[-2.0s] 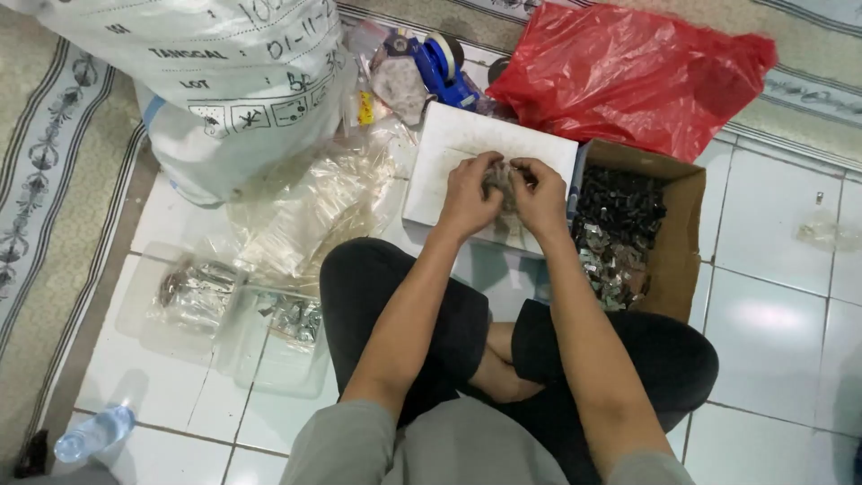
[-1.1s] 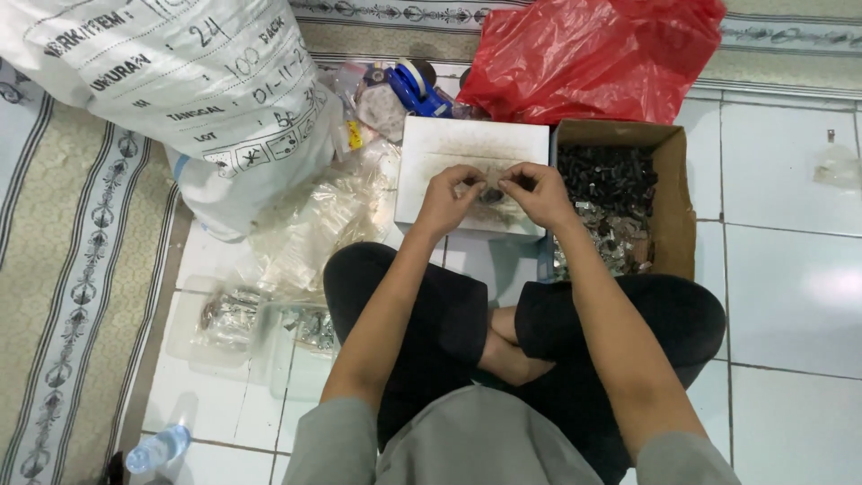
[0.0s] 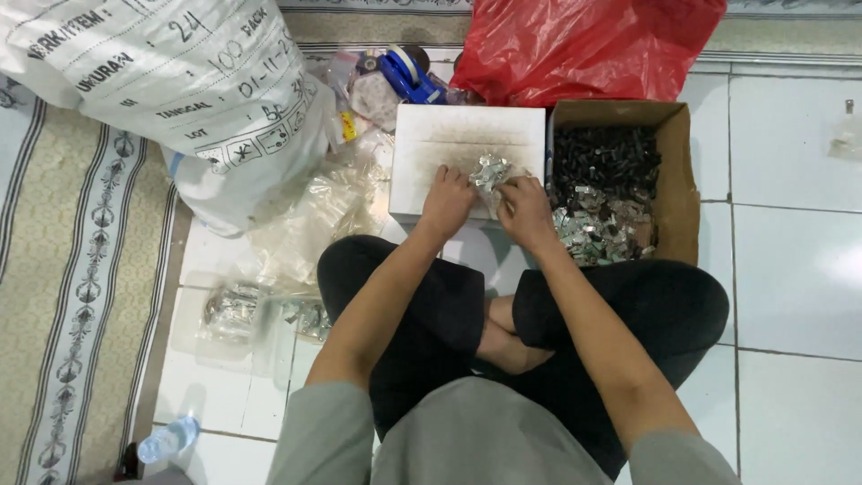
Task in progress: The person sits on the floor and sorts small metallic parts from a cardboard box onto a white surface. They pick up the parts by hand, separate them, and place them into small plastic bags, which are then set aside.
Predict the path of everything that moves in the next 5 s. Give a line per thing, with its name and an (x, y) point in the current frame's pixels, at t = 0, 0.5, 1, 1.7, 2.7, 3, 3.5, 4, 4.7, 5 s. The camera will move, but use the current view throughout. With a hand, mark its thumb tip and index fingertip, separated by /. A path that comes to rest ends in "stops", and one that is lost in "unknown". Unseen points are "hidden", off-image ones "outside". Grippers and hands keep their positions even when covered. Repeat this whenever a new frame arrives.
small clear bag of metal parts: (489, 174) (486, 167) (481, 176) (484, 168) (435, 156) (305, 255) (298, 317) stops
left hand: (469, 192)/(469, 193) (483, 231)/(476, 188) (494, 244)/(481, 196) (474, 192)/(461, 179) (404, 174)/(402, 161) (286, 277)/(284, 268) (269, 342)/(256, 337) (368, 213)/(360, 193) (491, 192)/(488, 187) (510, 210)/(495, 169)
right hand: (501, 201)/(496, 189) (482, 204)/(479, 171) (473, 198)/(475, 163) (483, 173)/(493, 155) (432, 150)/(436, 149) (290, 247)/(294, 247) (276, 302)/(274, 293) (421, 186)/(422, 175) (591, 208)/(596, 206) (555, 242)/(571, 215)

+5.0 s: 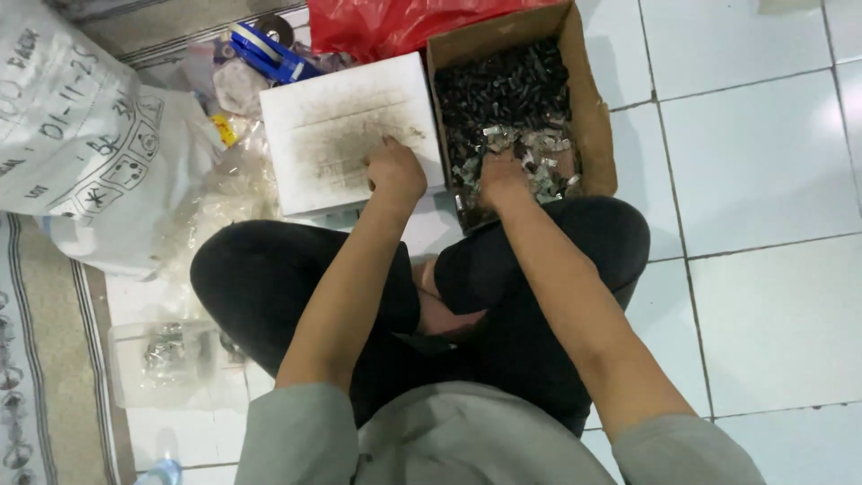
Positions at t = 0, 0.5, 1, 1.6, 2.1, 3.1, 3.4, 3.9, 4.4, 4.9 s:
bunch of small silver metal parts: hidden (488, 168) (487, 150) (412, 149) (383, 140) stops
left hand: (416, 182)/(389, 140) (408, 173)/(403, 162) (480, 159)/(482, 151) (407, 155)/(407, 143) (378, 160)/(373, 131) (383, 166)/(385, 150) (402, 150)/(411, 139) (359, 130)/(361, 123) (413, 152)/(418, 143) (472, 158)/(479, 150)
right hand: (480, 201)/(493, 165) (492, 179)/(486, 173) (481, 174)/(490, 165) (411, 154)/(413, 142) (405, 129)/(395, 117) (496, 176)/(505, 171) (447, 145)/(454, 141) (387, 110)/(382, 104) (492, 191)/(484, 156) (505, 167)/(500, 160)

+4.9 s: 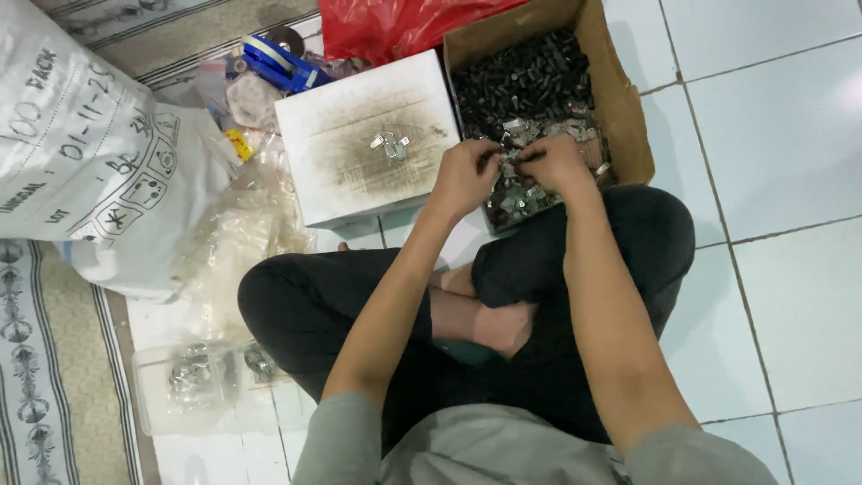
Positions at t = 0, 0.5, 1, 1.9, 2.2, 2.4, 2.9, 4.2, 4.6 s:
small silver metal clips: (509, 160) (519, 146) (519, 153) (532, 162) (528, 162) (529, 160) (533, 145) (501, 148) (408, 146)
left hand: (496, 153)/(502, 146) (504, 147)/(509, 135) (516, 152)/(516, 138) (514, 150)/(518, 144) (518, 155)/(524, 142) (514, 155)/(526, 139) (517, 153)/(522, 131) (493, 142)/(487, 128) (407, 154)/(405, 135)
right hand: (527, 163)/(521, 156) (525, 148)/(525, 141) (529, 151)/(535, 142) (536, 162)/(542, 163) (547, 163)/(545, 161) (547, 158)/(543, 153) (559, 144)/(554, 136) (546, 160)/(545, 148) (544, 145)/(537, 138)

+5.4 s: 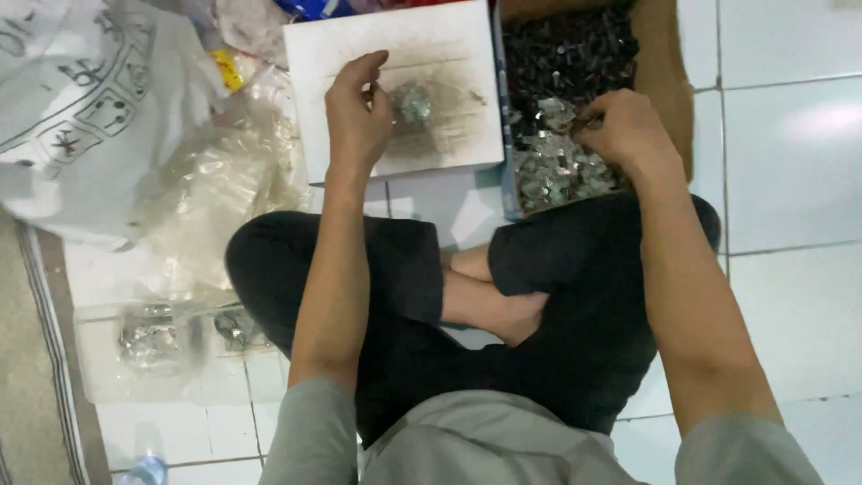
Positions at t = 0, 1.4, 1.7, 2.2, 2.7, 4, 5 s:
bunch of small silver metal parts: (411, 104) (411, 104) (411, 104) (411, 104) (411, 104) (397, 108) (453, 124)
small silver metal clips: hidden (571, 133) (567, 140) (574, 141) (575, 126) (405, 89) hidden
left hand: (373, 90)/(386, 53) (567, 136)/(563, 120) (563, 125)/(560, 126) (562, 132)/(559, 123) (576, 132)/(571, 115) (375, 97)/(381, 72) (522, 147)/(520, 151)
right hand: (577, 135)/(582, 121) (568, 155)/(571, 140) (579, 150)/(578, 136) (590, 140)/(580, 125) (578, 138)/(578, 124) (424, 87)/(418, 66) (547, 175)/(548, 174)

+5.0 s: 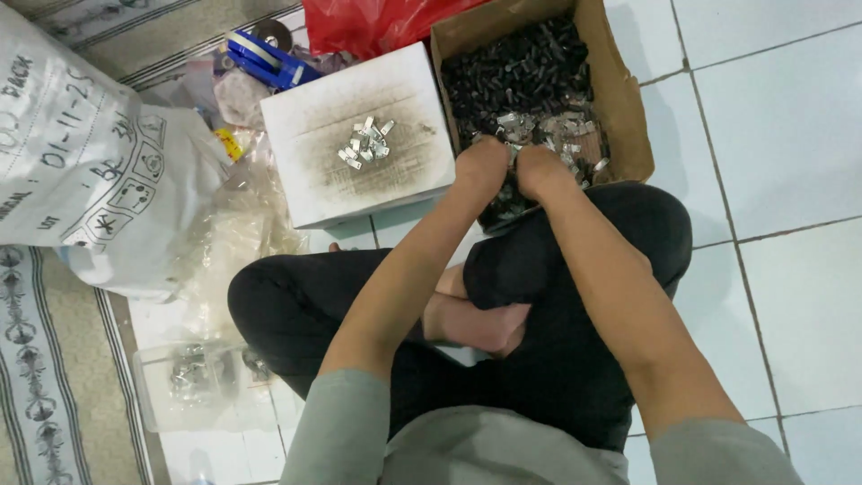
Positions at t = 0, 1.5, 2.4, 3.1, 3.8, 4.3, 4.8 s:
small silver metal clips: (513, 152) (530, 149) (397, 132) hidden hidden hidden hidden
left hand: (490, 157)/(489, 162) (527, 155)/(529, 134) (389, 140)/(390, 127) (356, 155)/(356, 134) (232, 163)/(233, 158) (284, 182)/(286, 172) (256, 191)/(272, 193)
right hand: (526, 180)/(527, 179) (536, 152)/(536, 135) (405, 132)/(402, 115) (410, 133)/(397, 112) (397, 140)/(383, 127) stops

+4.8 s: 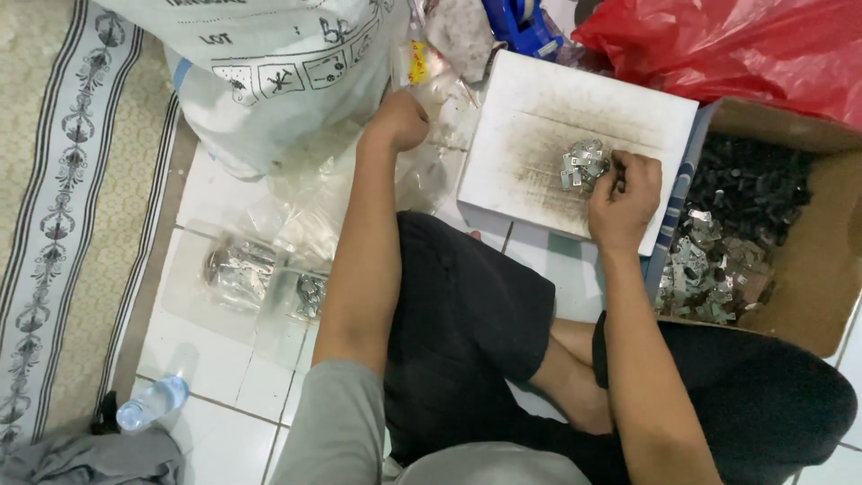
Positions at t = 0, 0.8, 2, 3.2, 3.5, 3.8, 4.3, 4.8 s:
small empty clear zip bag: hidden (423, 111) (518, 121) (582, 169) (586, 169) (580, 158) (596, 156) (598, 163)
left hand: (414, 124)/(423, 133) (418, 117)/(416, 106) (488, 103)/(486, 104) (585, 158)/(585, 157) (573, 169)/(573, 171) (562, 171)/(565, 162) (601, 176)/(611, 124) (572, 153)/(565, 114)
right hand: (615, 171)/(613, 153) (613, 174)/(613, 153) (612, 158)/(598, 144) (590, 167)/(588, 166) (607, 162)/(604, 161) (595, 164)/(595, 152) (617, 144)/(611, 145) (571, 191)/(621, 156)

